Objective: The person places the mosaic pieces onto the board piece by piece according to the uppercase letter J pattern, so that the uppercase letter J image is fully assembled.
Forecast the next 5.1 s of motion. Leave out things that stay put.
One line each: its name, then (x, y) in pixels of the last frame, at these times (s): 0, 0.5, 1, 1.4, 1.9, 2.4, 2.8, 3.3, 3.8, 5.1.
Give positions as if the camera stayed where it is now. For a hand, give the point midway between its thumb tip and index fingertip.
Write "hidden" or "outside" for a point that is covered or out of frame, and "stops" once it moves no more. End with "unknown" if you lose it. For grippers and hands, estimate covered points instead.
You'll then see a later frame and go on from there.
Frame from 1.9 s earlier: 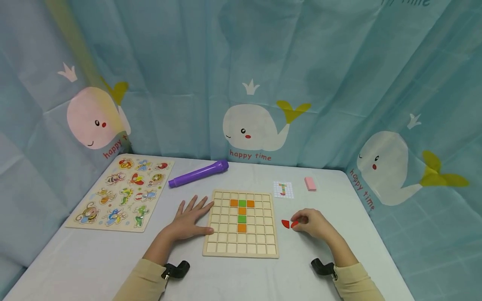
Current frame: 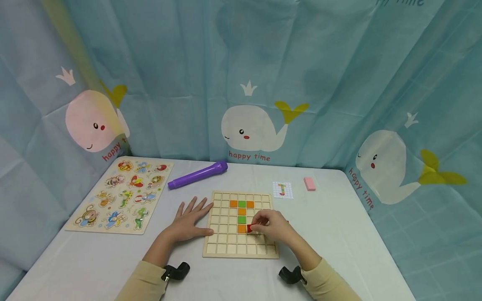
red quarter-circle mosaic piece: (249, 228) (241, 238) stops
red quarter-circle mosaic piece: (285, 223) (285, 223) (285, 223) (285, 223) (285, 223) (285, 222) (285, 223) (284, 222) (283, 220) (242, 227)
right hand: (247, 229) (239, 238) (237, 239) (247, 231) (266, 225) (280, 224) (284, 228) (281, 226) (279, 224) (239, 230)

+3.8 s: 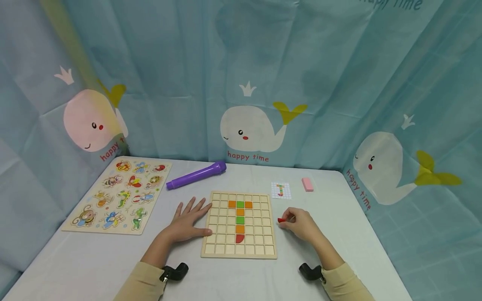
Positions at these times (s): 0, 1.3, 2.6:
red quarter-circle mosaic piece: (281, 220) (241, 227) (229, 237)
right hand: (277, 225) (237, 231) (226, 240)

